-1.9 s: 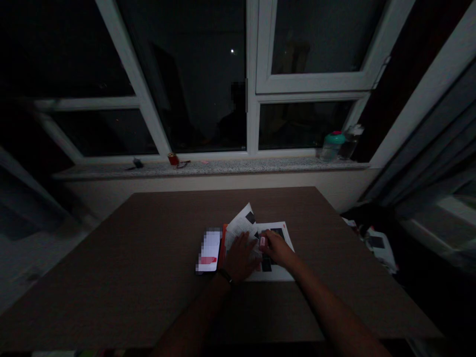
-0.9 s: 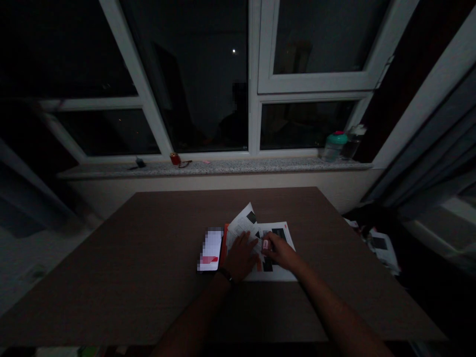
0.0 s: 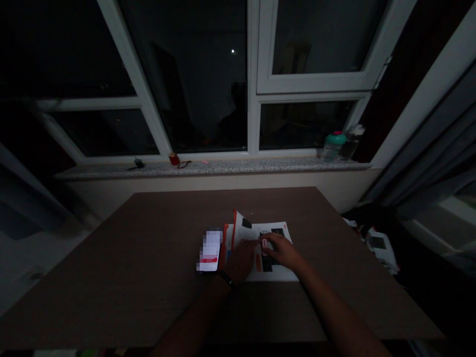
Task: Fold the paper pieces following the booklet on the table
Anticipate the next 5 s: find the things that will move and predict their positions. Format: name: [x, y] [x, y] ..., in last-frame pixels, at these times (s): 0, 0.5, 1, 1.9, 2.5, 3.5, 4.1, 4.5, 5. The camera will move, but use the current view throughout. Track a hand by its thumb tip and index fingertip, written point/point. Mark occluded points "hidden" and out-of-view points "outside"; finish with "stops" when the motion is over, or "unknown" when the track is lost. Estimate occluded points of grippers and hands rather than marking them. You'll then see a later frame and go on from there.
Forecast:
folded printed paper piece: [245, 233] [250, 239] [252, 241] [253, 241] [257, 247] [252, 254] stops
left hand: [252, 253]/[262, 242] [238, 248]/[248, 243] [247, 255]/[254, 247] [244, 252]/[251, 240] [242, 249]/[252, 244] [250, 257]/[256, 245] [255, 262]/[258, 247] stops
right hand: [266, 250]/[260, 240] [268, 246]/[264, 238] [264, 252]/[258, 243] [264, 253]/[258, 244] [269, 244]/[266, 235] [264, 247]/[263, 238] [262, 250]/[260, 242] [264, 241]/[263, 234] [265, 240]/[264, 233]

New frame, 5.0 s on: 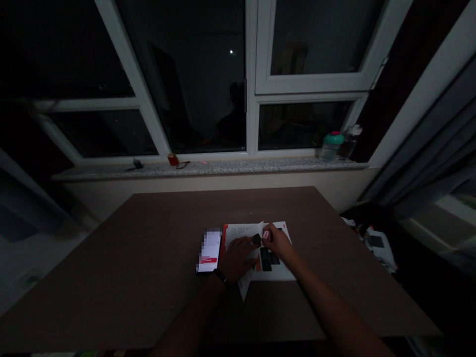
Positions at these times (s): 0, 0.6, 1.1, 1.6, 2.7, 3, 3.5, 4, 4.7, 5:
folded printed paper piece: [249, 256] [245, 270] [245, 271] [245, 271] [266, 258] [266, 252] stops
left hand: [255, 260]/[260, 245] [256, 260]/[258, 254] [256, 260]/[261, 252] [255, 262]/[261, 249] [253, 257]/[257, 241] [246, 253]/[249, 236] [247, 251]/[248, 238] [246, 251]/[247, 238] [246, 251]/[247, 238] [249, 252]/[254, 240]
right hand: [264, 240]/[263, 233] [263, 248]/[262, 239] [266, 238]/[266, 232] [268, 239]/[267, 233] [262, 253]/[252, 244] [262, 254]/[255, 244] [257, 259]/[252, 244] [257, 260]/[253, 245] stops

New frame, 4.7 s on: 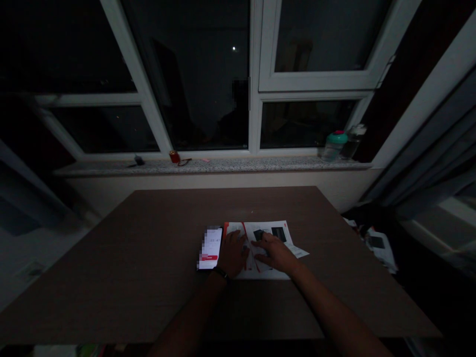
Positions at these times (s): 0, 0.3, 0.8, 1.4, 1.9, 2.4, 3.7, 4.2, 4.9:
folded printed paper piece: [266, 250] [266, 252] [262, 254] [254, 263] [248, 268] [247, 267] [237, 272] [238, 272] [266, 264]
small pink and white tool: hidden hidden [271, 240] [267, 248] [265, 241] [264, 244] [265, 242] [266, 232] hidden
left hand: [246, 249]/[247, 236] [249, 250]/[254, 239] [251, 248]/[252, 239] [254, 253]/[254, 239] [252, 259]/[258, 244] [253, 260]/[256, 242] [255, 260]/[259, 246] [255, 260]/[259, 246] [255, 254]/[256, 240]
right hand: [257, 258]/[251, 244] [255, 260]/[250, 246] [267, 242]/[265, 239] [266, 254]/[258, 250] [264, 243]/[261, 237] [264, 248]/[260, 243] [268, 246]/[264, 241] [268, 232]/[268, 232] [262, 252]/[259, 240]

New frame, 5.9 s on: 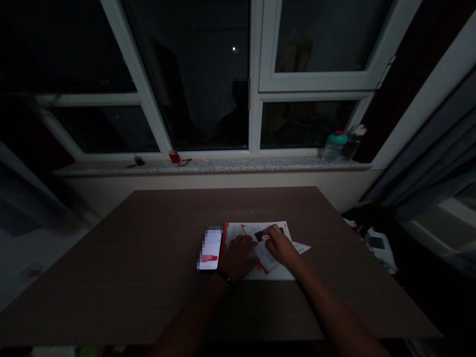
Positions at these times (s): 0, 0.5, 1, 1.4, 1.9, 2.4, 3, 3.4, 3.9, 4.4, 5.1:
right hand: [270, 240]/[263, 236] [261, 247]/[257, 234] [260, 251]/[257, 234] [261, 250]/[257, 234] [261, 255]/[256, 237] [261, 256]/[255, 238] [262, 251]/[255, 239] [262, 252]/[255, 239] [262, 253]/[255, 239] [261, 256]/[255, 240] [263, 251]/[255, 241]

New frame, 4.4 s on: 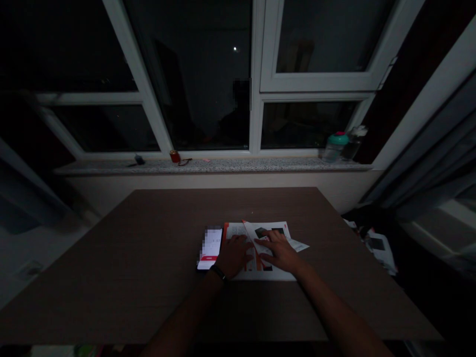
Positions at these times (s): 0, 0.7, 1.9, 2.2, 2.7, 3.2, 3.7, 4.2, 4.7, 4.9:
folded printed paper piece: [271, 245] [271, 245] [267, 250] [267, 250] [267, 250] [266, 250] [265, 252] [261, 254] [259, 260] [258, 261]
small pink and white tool: hidden hidden hidden hidden hidden hidden hidden [273, 240] [270, 249] [269, 243]
left hand: [251, 257]/[254, 246] [250, 255]/[253, 246] [255, 252]/[258, 242] [251, 251]/[250, 239] [251, 249]/[249, 240] [249, 250]/[247, 239] [258, 257]/[256, 241] [243, 249]/[251, 237] [257, 254]/[253, 236] [257, 256]/[253, 239]
right hand: [261, 256]/[255, 240] [263, 252]/[255, 241] [265, 260]/[255, 251] [265, 260]/[255, 250] [266, 260]/[255, 250] [265, 259]/[255, 249] [264, 250]/[257, 244] [274, 242]/[269, 239] [267, 254]/[264, 250] [268, 248]/[264, 242]

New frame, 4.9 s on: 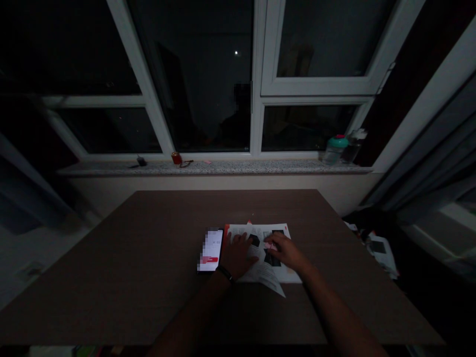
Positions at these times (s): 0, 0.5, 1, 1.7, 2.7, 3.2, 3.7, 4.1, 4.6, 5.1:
folded printed paper piece: [259, 263] [249, 265] [245, 265] [245, 264] [249, 256] [251, 255] [252, 248] [251, 247] [247, 242] [246, 239]
left hand: [257, 258]/[254, 241] [252, 255]/[256, 243] [247, 256]/[255, 243] [248, 255]/[255, 243] [250, 249]/[254, 236] [250, 250]/[255, 236] [251, 248]/[254, 234] [259, 261]/[255, 240] [258, 255]/[256, 238] [258, 257]/[256, 236]
right hand: [269, 250]/[265, 244] [272, 244]/[268, 241] [267, 234]/[263, 232] [261, 249]/[258, 252] [261, 246]/[258, 248] [260, 256]/[256, 258] [260, 245]/[257, 246] [260, 256]/[258, 259] [260, 248]/[257, 251] [260, 250]/[257, 251]

